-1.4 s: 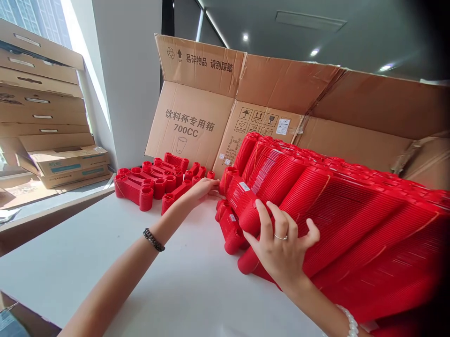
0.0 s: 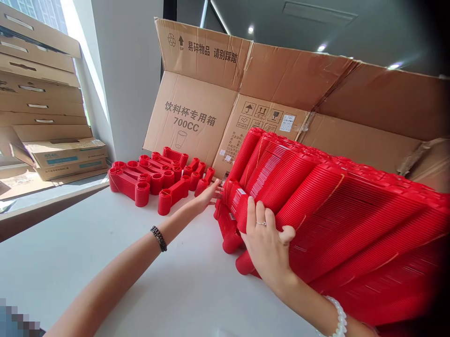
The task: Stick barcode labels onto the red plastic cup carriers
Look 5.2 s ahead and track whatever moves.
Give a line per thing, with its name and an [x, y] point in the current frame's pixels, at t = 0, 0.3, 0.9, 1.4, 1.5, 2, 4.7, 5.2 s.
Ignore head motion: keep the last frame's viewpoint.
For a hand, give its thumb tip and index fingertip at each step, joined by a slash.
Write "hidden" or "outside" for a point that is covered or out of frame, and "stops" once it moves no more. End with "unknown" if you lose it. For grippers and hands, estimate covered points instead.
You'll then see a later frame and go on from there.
left hand: [221, 178]/[224, 191] [221, 179]/[226, 192] [221, 181]/[228, 193] [222, 181]/[228, 194] [223, 182]/[228, 194] [231, 184]/[228, 193] [195, 193]/[193, 181] [201, 202]/[199, 198]
right hand: [253, 222]/[250, 198] [252, 221]/[248, 196] [253, 226]/[248, 199] [252, 230]/[245, 203] [251, 231]/[245, 204] [257, 227]/[251, 210] unknown

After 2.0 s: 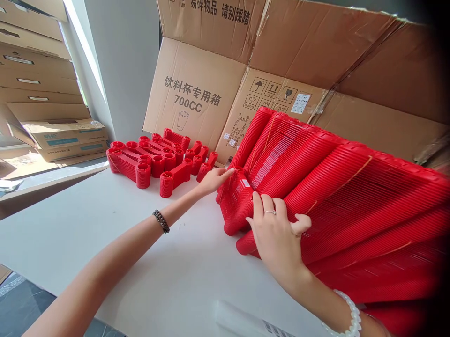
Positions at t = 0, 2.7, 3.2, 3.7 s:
short stack of red cup carriers: [207, 167] [207, 167] [206, 173] [189, 278]
left hand: [235, 168]/[231, 178] [197, 176]/[195, 164] [203, 186]/[201, 182] [171, 315]/[162, 274]

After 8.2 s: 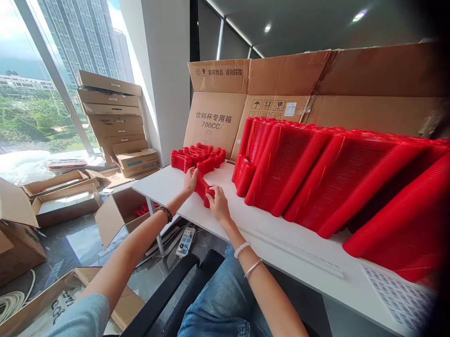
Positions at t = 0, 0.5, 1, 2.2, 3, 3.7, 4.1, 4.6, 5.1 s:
left hand: [197, 169]/[196, 170] [196, 172]/[199, 175] [188, 173]/[192, 180] [187, 174]/[192, 182] [259, 229]/[256, 225] [252, 234]/[253, 227] [250, 234]/[253, 227] stops
right hand: [209, 194]/[207, 190] [212, 193]/[208, 190] [213, 184]/[213, 184] [216, 188]/[214, 180] [280, 228]/[274, 226] [259, 228]/[257, 231] [267, 227]/[263, 223] [273, 226]/[272, 206] [278, 226]/[289, 199]

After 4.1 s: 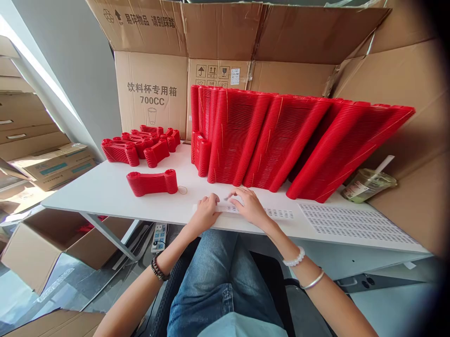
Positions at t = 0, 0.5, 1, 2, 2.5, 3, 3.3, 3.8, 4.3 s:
small bunch of red cup carriers: hidden hidden hidden hidden hidden hidden [184, 169] [273, 227] [278, 246]
white barcode label: hidden hidden hidden [253, 227] [275, 232] [280, 226] [278, 209] [279, 211] hidden
white barcode label: hidden hidden hidden [248, 207] [271, 214] [279, 211] [278, 194] [281, 197] [331, 204]
white barcode label: hidden hidden hidden [253, 186] [272, 198] [278, 194] [285, 182] [298, 188] [347, 188]
white barcode label: hidden hidden hidden [269, 176] [284, 190] [291, 188] [296, 177] [313, 185] [368, 181]
left hand: [216, 211]/[218, 204] [215, 211]/[218, 204] [215, 211]/[218, 204] [222, 210]/[213, 188] [155, 177]/[156, 175] [155, 175]/[155, 176] [181, 173]/[182, 174] [270, 234]/[268, 227] [278, 258]/[270, 263]
right hand: [230, 199]/[226, 197] [235, 197]/[231, 179] [239, 196]/[245, 168] [285, 220]/[269, 178] [329, 217]/[287, 194] [333, 212]/[293, 191] [307, 201]/[294, 179] [298, 209]/[312, 185] [319, 212]/[358, 183]

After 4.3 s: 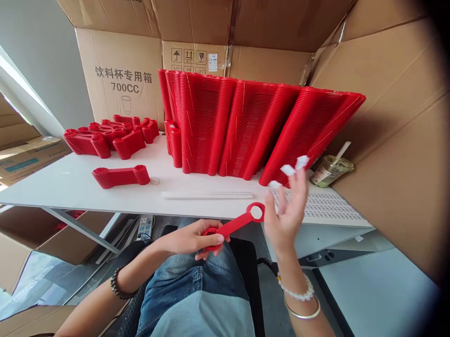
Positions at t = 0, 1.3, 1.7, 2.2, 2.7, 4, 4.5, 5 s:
small bunch of red cup carriers: [232, 227] [227, 222] [226, 222] [225, 220] [224, 213] [219, 219] stops
white barcode label: hidden [232, 219] [231, 219] [229, 216] [228, 212] [211, 208] [208, 206] [208, 204]
white barcode label: [274, 185] [243, 192] [242, 193] hidden hidden [228, 216] [232, 213] [235, 209]
white barcode label: [288, 169] [250, 179] [251, 177] [253, 174] hidden [243, 187] [247, 185] [253, 183]
white barcode label: [302, 162] [263, 178] [259, 178] [274, 170] hidden [243, 181] [259, 174] [258, 180]
left hand: [227, 237]/[226, 243] [229, 231]/[227, 236] [229, 229]/[228, 235] [226, 227]/[224, 234] [222, 228]/[217, 231] [228, 227]/[224, 239] [225, 225]/[221, 237] [224, 223]/[224, 231]
right hand: [265, 193]/[296, 164] [238, 208]/[252, 183] [237, 208]/[241, 186] [231, 204]/[249, 178] [250, 194]/[287, 170] [237, 210]/[244, 186] [232, 203]/[237, 180] [239, 208]/[258, 186]

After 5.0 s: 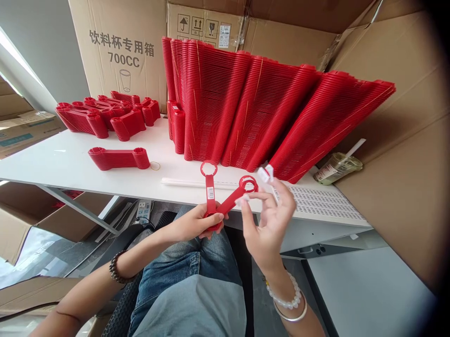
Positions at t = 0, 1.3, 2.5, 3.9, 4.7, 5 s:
white barcode label: [241, 200] [229, 203] [232, 203] [216, 193] hidden hidden
white barcode label: [263, 174] [242, 178] [285, 157] [231, 205] stops
white barcode label: [269, 170] hidden [289, 160] [245, 175] [276, 158] [278, 165]
left hand: [227, 213]/[226, 221] [229, 216]/[219, 230] [223, 217]/[217, 225] [227, 214]/[225, 222] stops
right hand: [245, 199]/[270, 177] [236, 197]/[242, 179] [255, 185]/[287, 160] [237, 201]/[247, 178] [244, 188]/[274, 163] [249, 192]/[274, 170]

